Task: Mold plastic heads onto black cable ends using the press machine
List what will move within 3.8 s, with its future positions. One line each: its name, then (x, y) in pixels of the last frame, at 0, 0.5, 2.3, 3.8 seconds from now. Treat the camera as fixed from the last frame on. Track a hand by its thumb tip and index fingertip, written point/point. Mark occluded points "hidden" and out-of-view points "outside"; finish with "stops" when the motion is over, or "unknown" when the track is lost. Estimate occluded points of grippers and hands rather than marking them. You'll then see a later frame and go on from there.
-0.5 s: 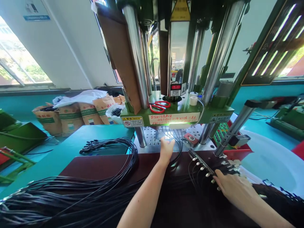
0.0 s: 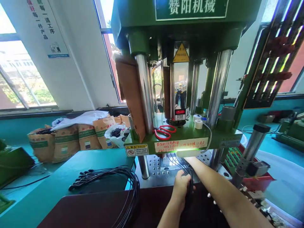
slotted metal jig bar: (227, 209) (232, 216) (232, 216) hidden
slotted metal jig bar: hidden hidden (182, 160) (202, 178)
bunch of black cables: (186, 172) (188, 179) (198, 183) (115, 174)
left hand: (191, 173)/(187, 172) (192, 177)/(186, 173) (198, 175)/(204, 178) (113, 173)/(112, 176)
right hand: (176, 146)/(174, 144) (212, 185)/(201, 168) (194, 147)/(192, 152) unknown

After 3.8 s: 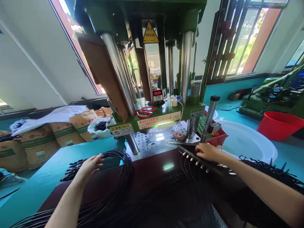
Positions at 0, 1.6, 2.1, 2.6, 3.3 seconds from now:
left hand: (104, 154)/(105, 157) (169, 137)/(170, 139) (155, 136)/(154, 134) (157, 133)/(156, 134) (162, 132)/(162, 132)

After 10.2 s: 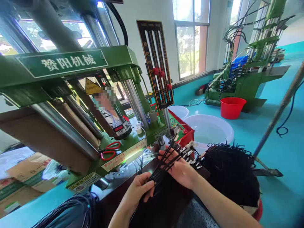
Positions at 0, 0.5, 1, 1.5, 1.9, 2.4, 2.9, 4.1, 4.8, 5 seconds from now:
bunch of black cables: (161, 170) (170, 160) (171, 159) (171, 160) (171, 162) (175, 186) (180, 192) (172, 190) (160, 193) (171, 191)
left hand: (155, 180)/(153, 186) (169, 162)/(167, 167) (169, 162)/(166, 169) (167, 158)/(169, 167) (168, 162)/(167, 174) (180, 195)/(184, 189) (179, 177)/(185, 184) (177, 176)/(176, 184) (160, 175)/(164, 178) (171, 175)/(170, 180)
right hand: (174, 164)/(167, 151) (172, 152)/(170, 151) (181, 146)/(181, 146) (177, 145)/(180, 148) (181, 142)/(183, 144) (168, 183)/(164, 188) (164, 177)/(153, 175) (179, 167)/(175, 163) (178, 169)/(174, 163) (177, 169)/(173, 163)

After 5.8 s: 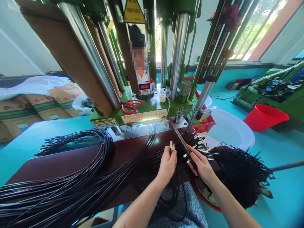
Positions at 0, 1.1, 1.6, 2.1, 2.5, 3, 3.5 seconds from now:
slotted metal jig bar: (182, 143) (179, 145) (176, 148) (178, 146) (176, 148) (176, 148) (173, 148)
bunch of black cables: (176, 166) (174, 166) (173, 169) (172, 167) (172, 168) (171, 169) (169, 169)
left hand: (177, 148)/(175, 151) (175, 148)/(172, 152) (174, 148)/(171, 153) (169, 146)/(168, 151) (170, 146)/(168, 152) (164, 144)/(163, 153) (163, 143)/(162, 151)
right hand: (190, 152)/(185, 145) (188, 155)/(182, 147) (185, 157)/(181, 149) (188, 156)/(182, 148) (185, 158)/(180, 149) (187, 157)/(181, 149) (183, 158)/(179, 150)

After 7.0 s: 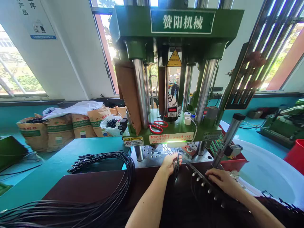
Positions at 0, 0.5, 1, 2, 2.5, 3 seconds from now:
left hand: (178, 153)/(178, 154) (178, 153)/(179, 153) (178, 154)/(179, 153) (177, 154)/(179, 153) (177, 149)/(177, 149) (181, 149)/(185, 151)
right hand: (209, 175)/(205, 176) (171, 137)/(170, 134) (170, 141)/(169, 139) (202, 161)/(197, 157) unknown

